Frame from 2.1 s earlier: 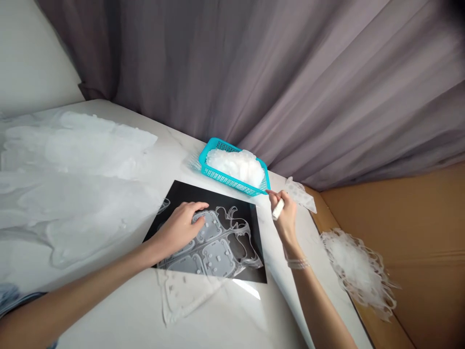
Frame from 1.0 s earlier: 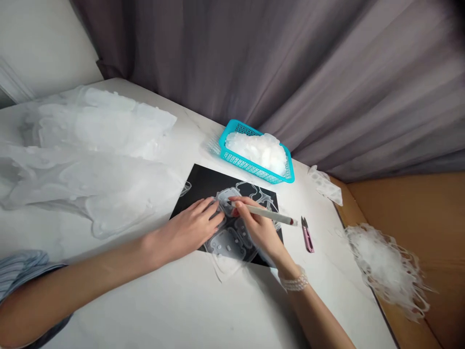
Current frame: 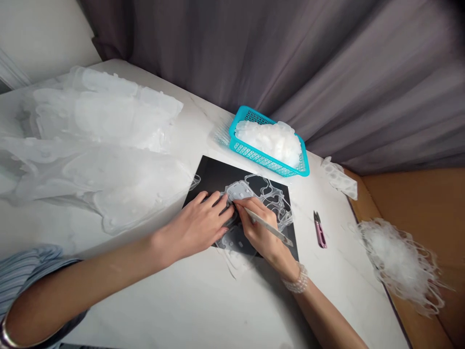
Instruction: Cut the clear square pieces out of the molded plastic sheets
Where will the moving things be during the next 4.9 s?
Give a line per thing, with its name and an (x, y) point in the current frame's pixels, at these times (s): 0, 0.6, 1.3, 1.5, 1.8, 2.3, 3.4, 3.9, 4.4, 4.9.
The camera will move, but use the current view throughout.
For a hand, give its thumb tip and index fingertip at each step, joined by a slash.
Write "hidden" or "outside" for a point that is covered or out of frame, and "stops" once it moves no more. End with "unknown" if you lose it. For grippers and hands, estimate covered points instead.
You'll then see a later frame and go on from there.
white-handled craft knife: (265, 226) (247, 238) (337, 289) (328, 253) (278, 229) (291, 214) (275, 267) (322, 232) (342, 175) (326, 201)
clear molded plastic sheet: (243, 218) (243, 218) (260, 217) (253, 220) (249, 228) (256, 222) (256, 222) (256, 222) (256, 222) (260, 224)
clear square plastic piece: (239, 192) (239, 192) (239, 217) (235, 227) (233, 222) (222, 202) (226, 213) (244, 207) hidden hidden
left hand: (228, 224)/(231, 210) (225, 223)/(229, 206) (242, 200)/(253, 218) (247, 219)/(250, 228) (242, 218)/(230, 234) (231, 186)/(234, 190) (227, 193)/(240, 189) (236, 206)/(238, 207) (235, 198)/(236, 198) (238, 215)/(244, 211)
right hand: (241, 208)/(231, 206) (236, 212)/(223, 203) (275, 247)/(262, 240) (280, 212)/(269, 222) (242, 206)/(265, 215) (282, 191)/(293, 206) (249, 232)/(266, 250) (265, 205)/(288, 219) (336, 154)/(340, 169) (314, 188)/(323, 195)

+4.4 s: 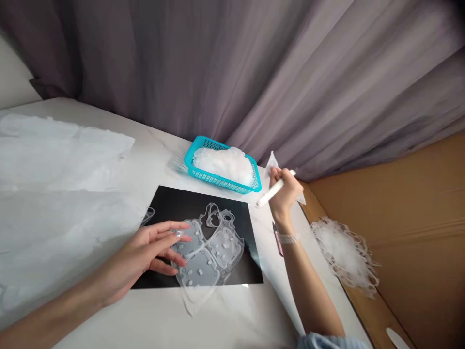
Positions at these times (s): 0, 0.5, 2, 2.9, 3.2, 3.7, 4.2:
white-handled craft knife: (275, 189) (271, 212) (279, 227) (256, 261) (251, 263) (247, 293) (233, 293)
clear molded plastic sheet: (207, 247) (205, 250) (217, 238) (207, 236) stops
clear square plastic piece: (226, 247) (224, 246) (234, 231) (222, 233) stops
left hand: (183, 227)/(189, 226) (189, 244)/(197, 238) (224, 242)/(230, 234) (211, 282)/(219, 255) (210, 281)/(217, 258) (211, 280)/(215, 258) (210, 281)/(215, 254)
right hand: (267, 172)/(273, 185) (261, 202)/(269, 207) (270, 218)/(263, 222) (227, 250)/(217, 250) (224, 252)/(214, 251) (224, 263)/(213, 250) (223, 259)/(210, 248)

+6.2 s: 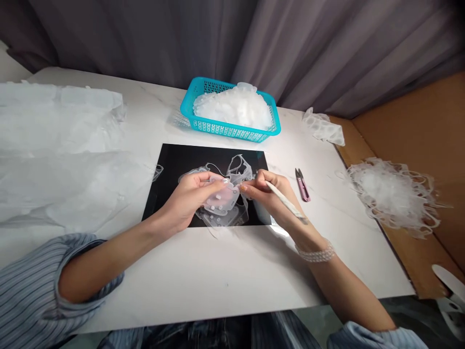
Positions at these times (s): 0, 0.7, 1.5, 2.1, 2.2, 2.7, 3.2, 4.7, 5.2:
white-handled craft knife: (282, 199) (268, 200) (312, 208) (301, 239) (310, 212) (309, 197) (323, 182) (325, 154) (258, 113)
clear molded plastic sheet: (225, 189) (219, 185) (236, 176) (236, 176) (236, 176) (236, 176) (236, 176) (232, 166) (178, 132)
clear square plastic piece: (221, 197) (229, 213) (238, 193) (238, 193) (241, 192) (242, 193) (261, 162) hidden hidden
left hand: (232, 181)/(228, 184) (253, 217)/(244, 172) (232, 185)/(244, 182) (228, 187)/(238, 188) (229, 194)/(240, 188) (229, 193)/(241, 186) (220, 175)/(228, 172) (225, 155)/(224, 158) (113, 99)/(146, 106)
right hand: (239, 185)/(267, 190) (254, 184)/(265, 196) (256, 189)/(286, 197) (254, 200)/(281, 214) (262, 186)/(283, 202) (255, 192)/(281, 192) (279, 156)/(302, 169) (307, 132)/(333, 140) (227, 108)/(238, 118)

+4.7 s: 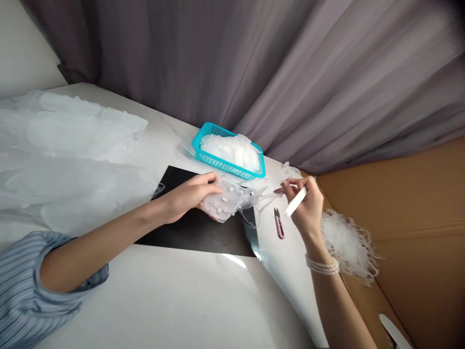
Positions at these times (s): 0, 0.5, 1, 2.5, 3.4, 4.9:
white-handled craft knife: (296, 201) (254, 162) (262, 99) (260, 243) (249, 254) (292, 235)
clear molded plastic sheet: (232, 197) (197, 164) (171, 110) (198, 205) (198, 205) (203, 202)
clear square plastic piece: hidden hidden hidden (226, 210) (226, 210) (219, 234)
left hand: (229, 188)/(227, 190) (166, 136)/(180, 141) (138, 108)/(157, 94) (217, 246)/(223, 226) (216, 245)/(220, 227) (229, 221)/(232, 225)
right hand: (285, 183)/(302, 192) (235, 155)/(239, 161) (222, 111)/(231, 118) (235, 231)/(224, 226) (229, 234)/(219, 226) (256, 221)/(246, 214)

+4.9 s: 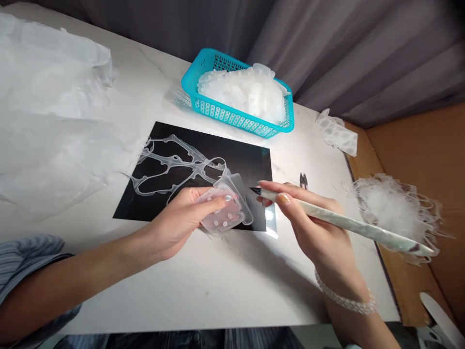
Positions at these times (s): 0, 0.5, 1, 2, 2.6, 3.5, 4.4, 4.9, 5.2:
white-handled craft knife: (341, 222) (327, 244) (302, 244) (268, 244) (290, 243) (276, 219) (298, 250) stops
clear molded plastic sheet: (193, 170) (190, 173) (188, 172) (196, 176) (191, 177) (197, 183) (207, 183) stops
clear square plastic piece: (221, 209) (222, 213) (222, 209) (226, 236) (218, 244) (223, 247) (230, 232) (229, 241) (229, 244)
left hand: (234, 194)/(239, 198) (236, 202)/(245, 197) (237, 203)/(237, 209) (244, 241)/(239, 254) (237, 232)/(232, 244) (249, 260)/(250, 261) (242, 223)/(247, 227) (240, 221)/(246, 225) (237, 220)/(243, 225)
right hand: (275, 196)/(259, 186) (253, 211)/(240, 202) unknown

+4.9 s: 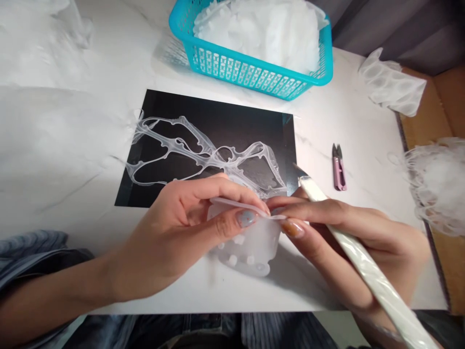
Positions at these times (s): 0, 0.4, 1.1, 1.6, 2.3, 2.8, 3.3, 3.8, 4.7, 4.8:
white-handled craft knife: (356, 256) (358, 258) (354, 230) (322, 206) (296, 186) (370, 124) (337, 127) (315, 129) (275, 148) (272, 152)
clear molded plastic sheet: (209, 158) (209, 158) (209, 158) (210, 162) (202, 168) (199, 122) (231, 180) (231, 203) stops
clear square plastic piece: (246, 236) (246, 239) (251, 190) hidden hidden hidden hidden hidden hidden hidden
left hand: (261, 211)/(270, 216) (257, 209)/(266, 217) (233, 168)/(241, 163) (225, 168)/(239, 155) (235, 150)/(229, 154) (195, 79)/(207, 89) (230, 283)/(239, 223) (231, 158)/(247, 144) (229, 174)/(240, 152) (228, 174)/(239, 153)
right hand: (279, 222)/(261, 222) (276, 215)/(272, 222) (271, 186)/(265, 191) unknown

